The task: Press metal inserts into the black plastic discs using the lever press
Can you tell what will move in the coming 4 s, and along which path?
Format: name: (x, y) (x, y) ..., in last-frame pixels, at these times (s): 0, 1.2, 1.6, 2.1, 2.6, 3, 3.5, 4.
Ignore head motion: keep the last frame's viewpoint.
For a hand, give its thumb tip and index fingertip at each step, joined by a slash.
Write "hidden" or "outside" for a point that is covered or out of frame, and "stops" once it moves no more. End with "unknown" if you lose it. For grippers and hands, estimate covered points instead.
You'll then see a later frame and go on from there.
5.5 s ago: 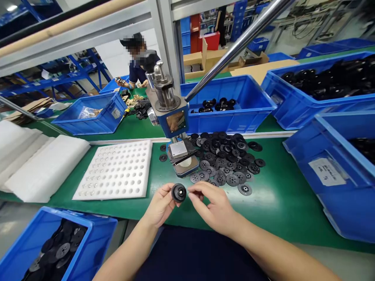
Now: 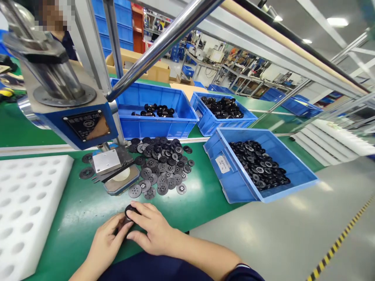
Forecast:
small metal insert: hidden (129, 213) (126, 213) (127, 213) (130, 215) (131, 222) (130, 226) (127, 226)
black perforated plastic disc: (132, 213) (128, 214) (126, 213) (126, 213) (129, 215) (129, 222) (127, 225) (125, 225)
black plastic hub disc: hidden (184, 160) (147, 215) (148, 215) (148, 208) (131, 222) (130, 225) (128, 225)
right hand: (127, 238)/(126, 212) (184, 169)/(179, 164) (151, 212)/(143, 209) (146, 221)/(144, 205) (144, 215)/(145, 202) (132, 229)/(125, 217) (130, 231)/(124, 219) (126, 233)/(122, 223)

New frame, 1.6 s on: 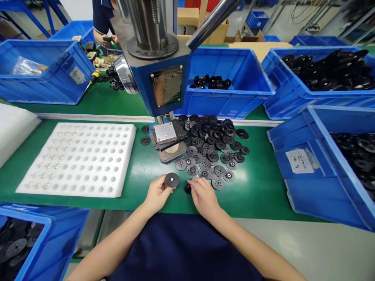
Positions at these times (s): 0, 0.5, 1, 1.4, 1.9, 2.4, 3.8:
small metal insert: (172, 180) (172, 181) (175, 183) (176, 189) (175, 192) (173, 191) (171, 177)
black perforated plastic disc: (172, 180) (172, 181) (174, 183) (173, 189) (173, 190) (171, 190) (169, 179)
black plastic hub disc: (189, 188) (189, 188) (191, 183) (177, 189) (176, 192) (174, 191) (173, 174)
right hand: (193, 187)/(185, 182) (187, 193)/(186, 179) (187, 187)/(188, 177) (177, 195)/(172, 184) (176, 196)/(172, 185) (173, 196)/(170, 188) (193, 179)/(186, 172)

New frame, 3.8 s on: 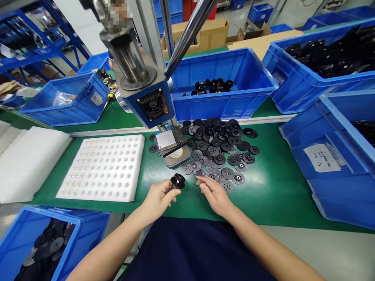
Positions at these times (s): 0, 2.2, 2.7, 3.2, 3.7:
press lever with red knob: (189, 35) hidden hidden (233, 137) (225, 130)
black perforated plastic disc: (177, 183) (168, 142) (167, 140) stops
black plastic hub disc: (180, 179) (168, 137) (167, 135) stops
left hand: (179, 190)/(178, 191) (173, 136)/(173, 133) (173, 136)/(170, 133) (173, 136)/(168, 130) (175, 134)/(170, 133)

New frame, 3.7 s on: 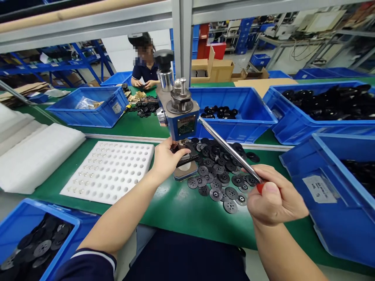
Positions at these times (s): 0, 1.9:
press lever with red knob: (231, 151) (234, 76)
black perforated plastic disc: (181, 151) (184, 193)
black plastic hub disc: (182, 147) (187, 193)
left hand: (188, 149)/(183, 146) (179, 189)/(178, 189)
right hand: (261, 182)/(257, 171) (207, 196)/(201, 182)

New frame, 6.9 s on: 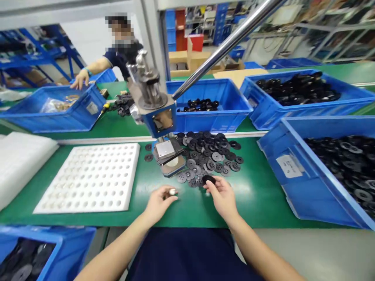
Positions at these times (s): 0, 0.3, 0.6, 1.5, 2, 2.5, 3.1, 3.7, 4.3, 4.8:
small metal insert: hidden (183, 196) (184, 196) (189, 192) (189, 193) (184, 191) (172, 188) (169, 187) (171, 190) (175, 192)
black perforated plastic disc: (209, 180) (188, 192) (188, 193) (191, 190) (191, 191) (183, 193) (172, 188) (169, 188) (172, 191) (175, 192)
black plastic hub disc: hidden hidden hidden hidden hidden hidden hidden (223, 150) (186, 198) (188, 200)
right hand: (208, 182)/(210, 178) (189, 194)/(184, 187) (190, 196)/(183, 186) (194, 199)/(187, 189) (194, 201)/(188, 189) (191, 204)/(186, 186) (216, 145)/(214, 139) (219, 148)/(220, 147) (183, 207)/(181, 198) (184, 209)/(186, 191)

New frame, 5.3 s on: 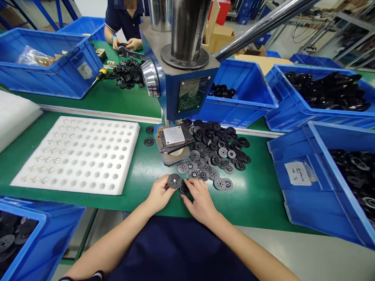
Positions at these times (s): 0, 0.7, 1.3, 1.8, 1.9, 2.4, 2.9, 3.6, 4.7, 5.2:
press lever with red knob: (267, 26) (267, 26) (267, 26) (267, 26) (267, 26) (267, 26) (267, 26) (267, 26) (247, 132) (226, 131)
black perforated plastic disc: (175, 182) (174, 185) (174, 187) (175, 186) (175, 185) (178, 184) (170, 134) (174, 134) (171, 139) (170, 139)
black plastic hub disc: (185, 187) (178, 186) (176, 187) (178, 187) (177, 185) (182, 183) (172, 130) (174, 129) (171, 134) (170, 134)
left hand: (177, 184)/(176, 187) (177, 186)/(180, 185) (176, 187)/(180, 185) (174, 187)/(180, 187) (173, 187)/(180, 188) (176, 189)/(173, 185) (175, 129)/(168, 123) (178, 132)/(177, 128) (177, 134)/(176, 133) (173, 130)/(168, 130)
right hand: (182, 193)/(182, 180) (175, 192)/(177, 179) (173, 193)/(174, 181) (174, 190)/(175, 179) (174, 190)/(175, 178) (191, 182)/(186, 172) (192, 180)/(186, 176) unknown

